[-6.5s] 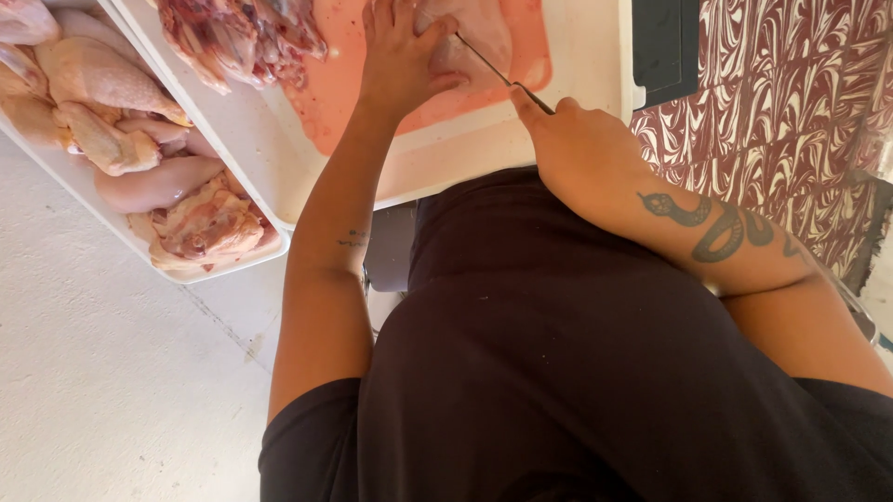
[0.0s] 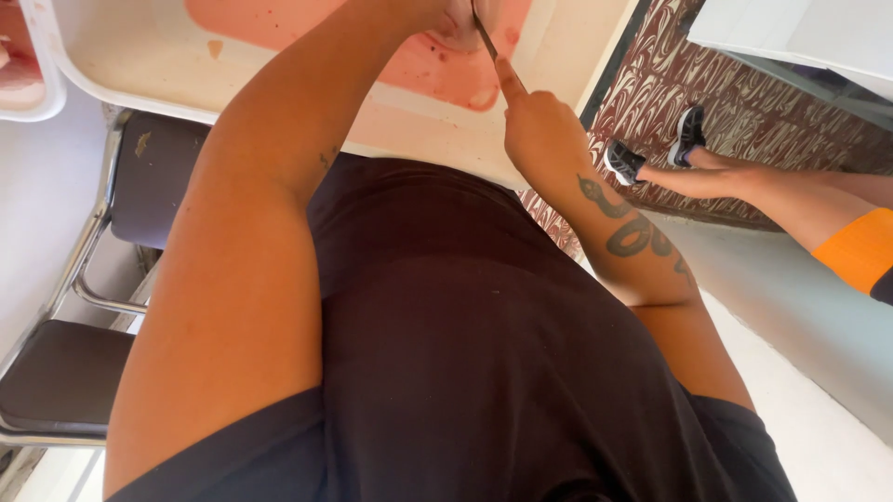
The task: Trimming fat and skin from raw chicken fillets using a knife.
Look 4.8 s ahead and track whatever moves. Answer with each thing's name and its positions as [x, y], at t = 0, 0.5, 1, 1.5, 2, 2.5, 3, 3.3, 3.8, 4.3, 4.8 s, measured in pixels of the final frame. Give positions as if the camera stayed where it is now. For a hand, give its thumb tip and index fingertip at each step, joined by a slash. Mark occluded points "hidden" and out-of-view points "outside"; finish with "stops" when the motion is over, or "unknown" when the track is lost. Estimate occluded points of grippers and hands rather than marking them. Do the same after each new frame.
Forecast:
kitchen knife: [490, 47] [495, 79] [551, 121] [567, 126] [555, 121] [516, 77] [499, 50] [514, 86] [566, 74] [568, 83] [575, 94]
raw chicken breast fillet: hidden hidden outside outside outside outside outside outside outside outside [424, 5]
right hand: [516, 112]/[505, 57] [529, 146]/[511, 95] [573, 180]/[569, 127] [578, 188]/[582, 134] [572, 187]/[570, 132] [538, 163]/[533, 109] [526, 131]/[504, 64] [544, 162]/[516, 97] [578, 155]/[575, 99] [569, 158]/[572, 107] [575, 171]/[586, 109]

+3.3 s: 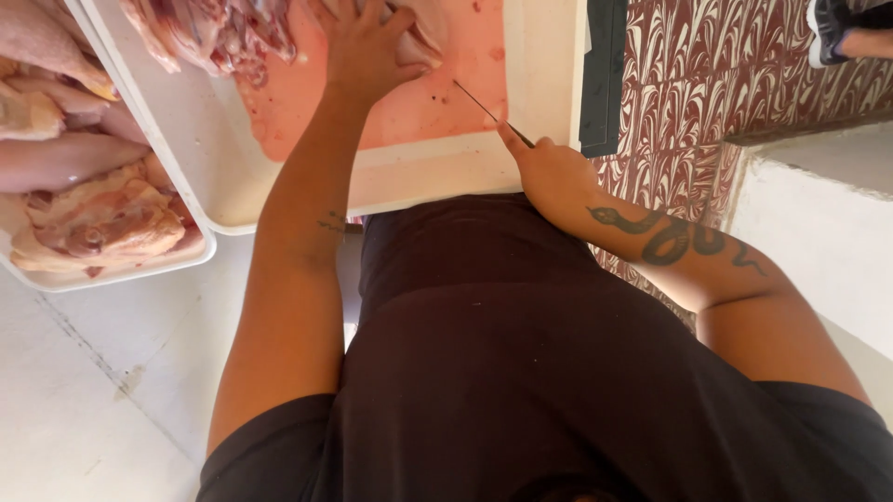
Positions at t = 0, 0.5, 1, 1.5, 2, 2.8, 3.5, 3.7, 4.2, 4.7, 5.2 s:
kitchen knife: [493, 116] [515, 92] [525, 97] [528, 105] [469, 112] [383, 77] [405, 101] [403, 105] [405, 91] [412, 98] [408, 117]
raw chicken breast fillet: [402, 20] outside [390, 35] [399, 90] [389, 66] [393, 35] [390, 34] [389, 34] [398, 40] [407, 47] [398, 50]
left hand: [422, 71]/[406, 29] [395, 53]/[407, 47] [404, 31]/outside [383, 98]/[393, 52] [398, 129]/[378, 57] [439, 103]/[375, 31] [432, 104]/[375, 33] [432, 107]/[380, 35] [429, 103]/[383, 38] [428, 104]/[386, 39] [423, 105]/[390, 62]
right hand: [547, 169]/[502, 123] [558, 156]/[538, 107] [555, 160]/[543, 113] [559, 171]/[548, 113] [503, 172]/[492, 114] [419, 152]/[407, 101] [444, 190]/[435, 138] [434, 187]/[426, 133] [432, 156]/[418, 107] [443, 171]/[428, 121] [431, 190]/[427, 138]

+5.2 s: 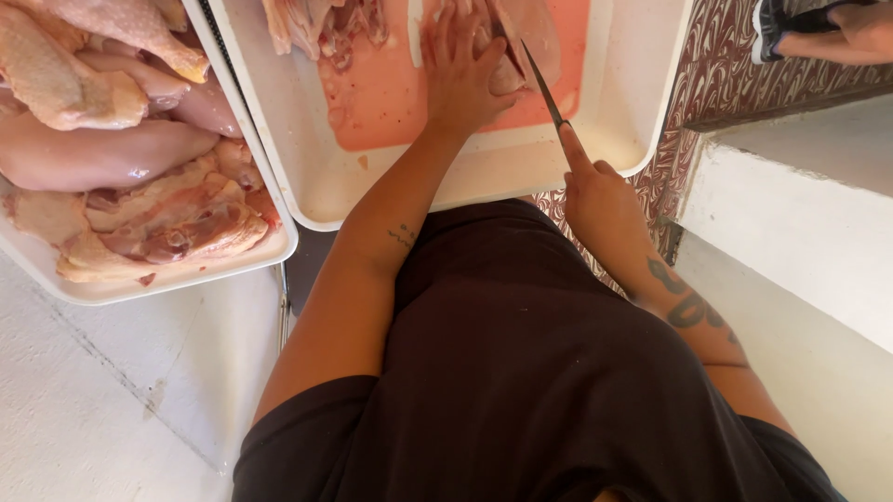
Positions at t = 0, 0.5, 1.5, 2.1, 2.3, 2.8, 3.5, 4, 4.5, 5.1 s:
kitchen knife: [551, 107] [523, 71] [549, 108] [567, 77] [554, 63] [544, 55] [566, 90] [537, 57] [600, 119] [601, 122]
raw chicken breast fillet: [505, 35] [511, 38] [517, 43] [530, 20] [533, 25] [529, 35] [521, 33] [522, 38] stops
left hand: [519, 92]/[499, 48] [524, 83]/[496, 50] [520, 93]/[508, 54] [534, 67]/[512, 44] [536, 68]/[509, 48] [532, 71]/[503, 29] [521, 75]/[497, 29] [523, 70]/[495, 28] [517, 65]/[516, 26] [524, 72]/[509, 43]
right hand: [573, 180]/[566, 128] [551, 146]/[536, 93] [580, 183]/[571, 136] [604, 145]/[592, 102] [592, 126]/[575, 83] [575, 107]/[558, 64] [599, 148]/[585, 106] [558, 110]/[547, 66] [627, 169]/[613, 124] [622, 176]/[613, 131]

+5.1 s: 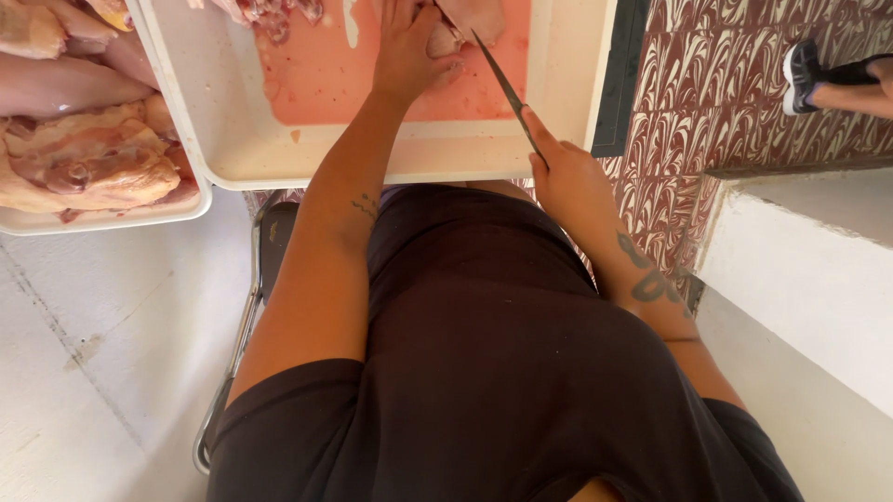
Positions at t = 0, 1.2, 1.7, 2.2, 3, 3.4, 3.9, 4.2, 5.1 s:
kitchen knife: [511, 98] [486, 69] [482, 58] [461, 25] [466, 53] [439, 20] [454, 45] [473, 65] [457, 32]
raw chicken breast fillet: [452, 24] [463, 23] [460, 17] [458, 20] [444, 6] [443, 6] [457, 21] [441, 9] [446, 3]
left hand: [463, 58]/[441, 23] [464, 54]/outside [462, 51]/outside [445, 36]/[430, 27] [447, 49]/[419, 16] [454, 53]/[416, 22] [468, 49]/[430, 16] [454, 73]/outside [451, 52]/[415, 22]
right hand: [535, 158]/[526, 110] [510, 130]/[500, 83] [511, 122]/[495, 74] [492, 85]/[472, 36] [499, 113]/[483, 65] [468, 73]/[452, 25] [494, 101]/[475, 55] [515, 121]/[500, 75] [491, 88]/[473, 43]

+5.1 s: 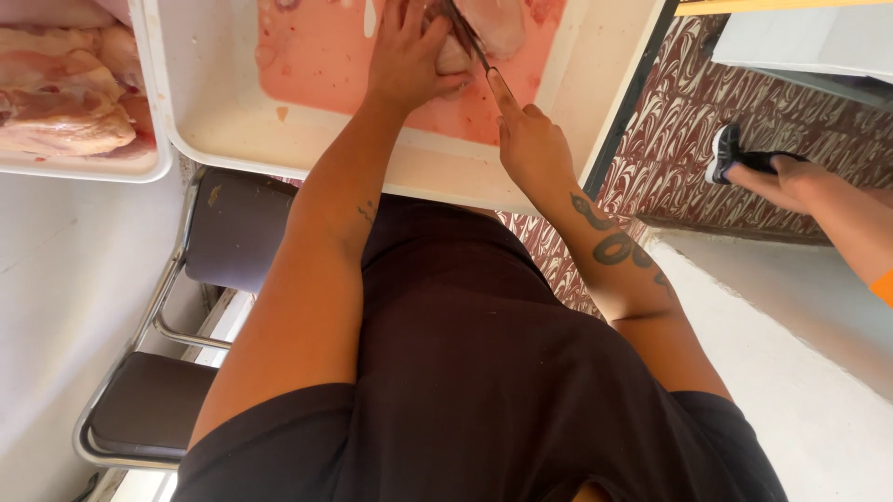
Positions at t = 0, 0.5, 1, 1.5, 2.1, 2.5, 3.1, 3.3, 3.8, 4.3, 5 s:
kitchen knife: [481, 59] [471, 37] [484, 60] [486, 58] [504, 85] [507, 97] [492, 92] [496, 102] [504, 102] [515, 104] [518, 112]
raw chicken breast fillet: [473, 24] [477, 30] [475, 33] [472, 37] [467, 41] [464, 24] [459, 20] [457, 20] [455, 23] [461, 11] [454, 18]
right hand: [502, 122]/[494, 74] [491, 94]/[479, 43] [508, 121]/[489, 66] [503, 112]/[490, 66] [544, 152]/[515, 96] [529, 162]/[519, 112] [516, 154]/[507, 111] [538, 164]/[510, 115] [544, 171]/[514, 118] [551, 174]/[523, 119] [557, 179]/[525, 128]

